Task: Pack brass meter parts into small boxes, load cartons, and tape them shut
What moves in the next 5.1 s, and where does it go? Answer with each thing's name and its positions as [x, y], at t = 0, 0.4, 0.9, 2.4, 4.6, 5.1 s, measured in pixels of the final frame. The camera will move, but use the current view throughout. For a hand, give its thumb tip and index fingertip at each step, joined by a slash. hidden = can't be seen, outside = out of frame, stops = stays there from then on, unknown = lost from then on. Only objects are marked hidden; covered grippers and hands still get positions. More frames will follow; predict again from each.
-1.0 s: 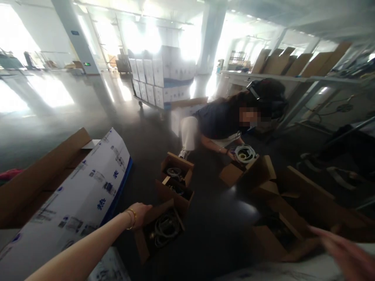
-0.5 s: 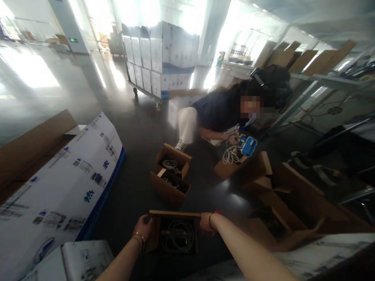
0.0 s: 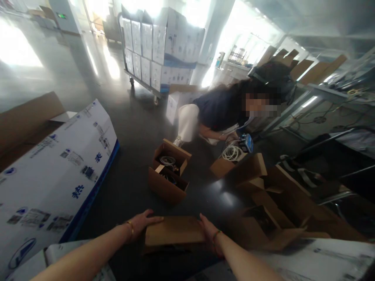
small brown cardboard box: [174, 234] [175, 240] [173, 236] outside hidden hidden
small brown cardboard box: [168, 185] [168, 185] [168, 185] [168, 185] hidden [167, 211]
left hand: [143, 238]/[158, 222] [151, 272]/[173, 237] [162, 262]/[177, 230] outside unknown
right hand: [202, 214]/[189, 227] [194, 255]/[193, 220] [194, 244]/[189, 225] outside unknown

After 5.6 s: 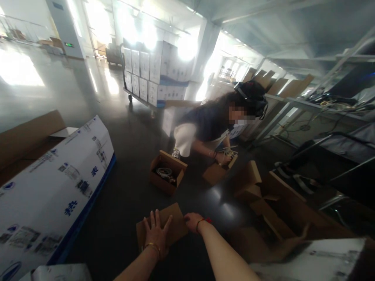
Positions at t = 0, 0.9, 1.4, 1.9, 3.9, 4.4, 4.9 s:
small brown cardboard box: [163, 229] [166, 226] outside hidden hidden hidden hidden
small brown cardboard box: [168, 173] [168, 173] [168, 173] [168, 173] [166, 230] [165, 234] [163, 237]

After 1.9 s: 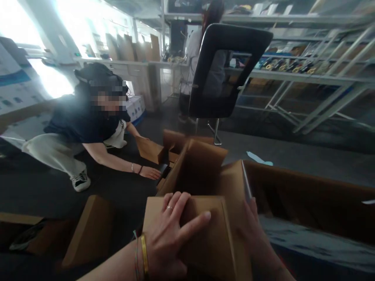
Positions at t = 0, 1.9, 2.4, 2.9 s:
small brown cardboard box: [26, 238] outside outside outside
left hand: [186, 269]/[205, 211] [97, 248]/[103, 248] unknown

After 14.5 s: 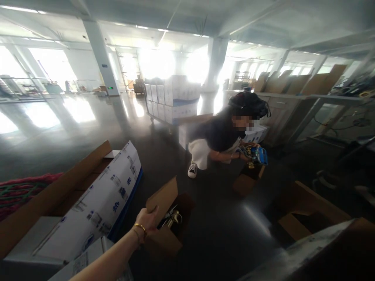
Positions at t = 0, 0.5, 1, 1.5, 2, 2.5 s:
small brown cardboard box: [169, 219] [80, 265] outside outside outside outside
left hand: [161, 205]/[158, 211] [33, 227]/[43, 229] unknown

